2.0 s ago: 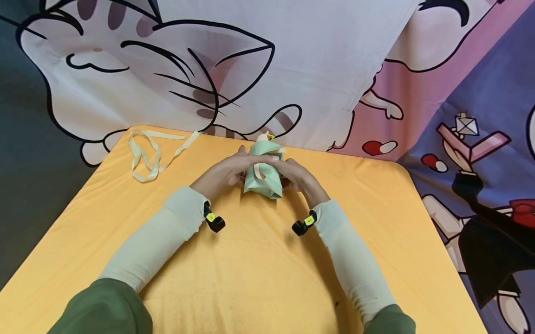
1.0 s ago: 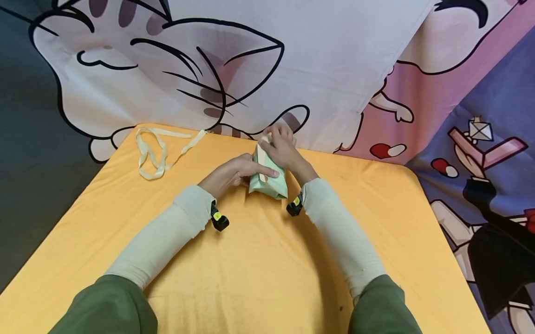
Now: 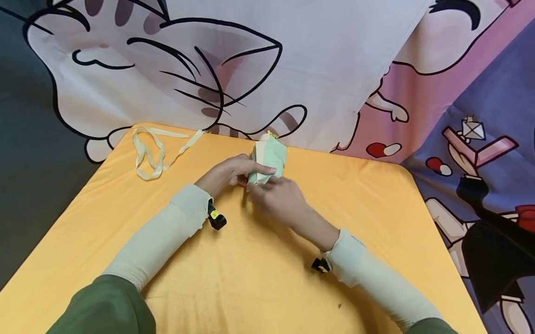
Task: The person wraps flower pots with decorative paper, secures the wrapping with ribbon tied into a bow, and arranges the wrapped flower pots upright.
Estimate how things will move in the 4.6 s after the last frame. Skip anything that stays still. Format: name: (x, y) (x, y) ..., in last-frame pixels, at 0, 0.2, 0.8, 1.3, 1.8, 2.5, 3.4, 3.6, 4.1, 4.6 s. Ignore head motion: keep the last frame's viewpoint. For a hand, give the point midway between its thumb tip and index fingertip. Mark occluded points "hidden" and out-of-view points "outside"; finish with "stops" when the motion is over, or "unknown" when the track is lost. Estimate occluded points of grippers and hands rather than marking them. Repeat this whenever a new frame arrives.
flower pot wrapped in mint green paper: (268, 162) (268, 165) (266, 168) (265, 173) (266, 185) stops
cream satin ribbon: (158, 150) (158, 150) (158, 150) (158, 150) (158, 150) (155, 144) (192, 150) stops
left hand: (268, 173) (266, 172) (263, 165) (263, 176) (262, 189) (190, 146) (281, 132) (254, 153) (263, 192) (264, 191)
right hand: (254, 188) (272, 168) (267, 169) (268, 182) (266, 196) (264, 198) (265, 199) (264, 199) (267, 199) (293, 166)

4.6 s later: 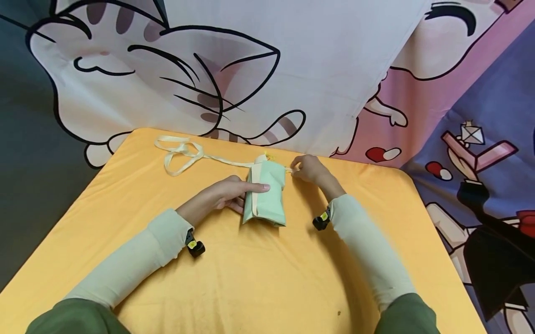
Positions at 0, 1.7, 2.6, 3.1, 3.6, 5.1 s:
cream satin ribbon: (192, 154) hidden (229, 162) (229, 161) (231, 161) (228, 144)
right hand: (292, 170) (263, 202) stops

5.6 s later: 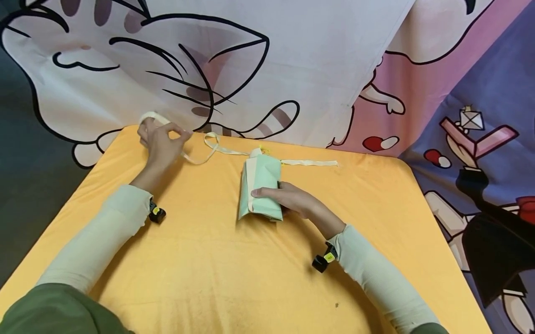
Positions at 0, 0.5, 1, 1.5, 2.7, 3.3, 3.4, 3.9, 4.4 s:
flower pot wrapped in mint green paper: (262, 185) (261, 185) (260, 184) (258, 184) (259, 185) (265, 162) (266, 153) (262, 158) (258, 175)
cream satin ribbon: (214, 148) (215, 147) (215, 147) (216, 147) (188, 167) stops
left hand: (188, 137) (241, 180) (254, 191) (254, 191) (255, 192) (259, 168) (260, 156) (257, 160) (253, 177)
right hand: (256, 195) (253, 194) (253, 194) (308, 163) (276, 195) (265, 179) (265, 168) (259, 172) (257, 191)

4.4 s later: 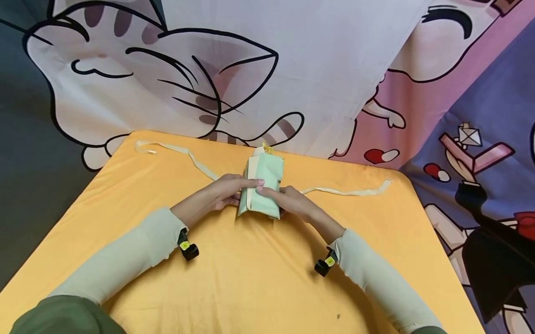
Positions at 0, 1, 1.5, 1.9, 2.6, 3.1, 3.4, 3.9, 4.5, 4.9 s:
cream satin ribbon: (212, 175) (212, 175) (212, 175) (237, 185) (235, 185) (239, 172) (284, 184) (284, 184) (263, 169) (264, 171)
left hand: (258, 184) (260, 188) (221, 165) (170, 161) (205, 122) (315, 169) (281, 158) (258, 196) stops
right hand: (261, 197) (268, 203) (260, 207) (261, 205) (260, 205) (258, 201) (258, 203) (259, 203) (288, 192) (288, 188)

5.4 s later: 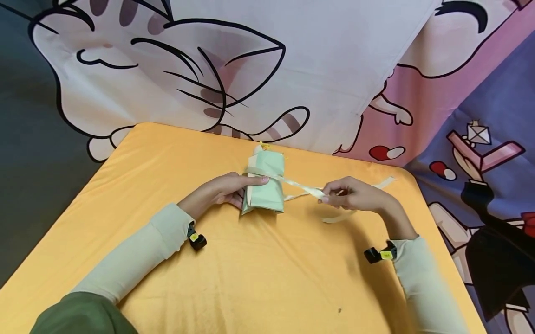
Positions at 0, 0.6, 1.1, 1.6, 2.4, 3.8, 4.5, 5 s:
cream satin ribbon: (271, 175) (275, 178) (280, 183) (284, 186) (290, 192) (270, 169) stops
left hand: (261, 189) (261, 189) (262, 189) (262, 190) (264, 189) (244, 166) (185, 168) (180, 164)
right hand: (324, 204) (365, 215) (383, 208) (366, 183) (250, 148) (261, 197) stops

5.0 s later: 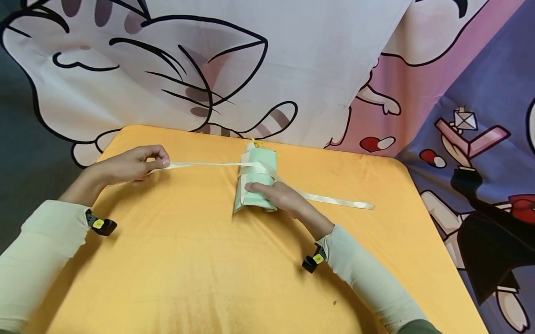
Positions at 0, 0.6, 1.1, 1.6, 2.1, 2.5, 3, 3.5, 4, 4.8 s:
left hand: (167, 166) (227, 183) (250, 189) stops
right hand: (251, 194) (250, 194) (250, 194) (266, 194) (274, 176) (270, 163) (265, 169) (270, 168) (271, 165) (268, 173)

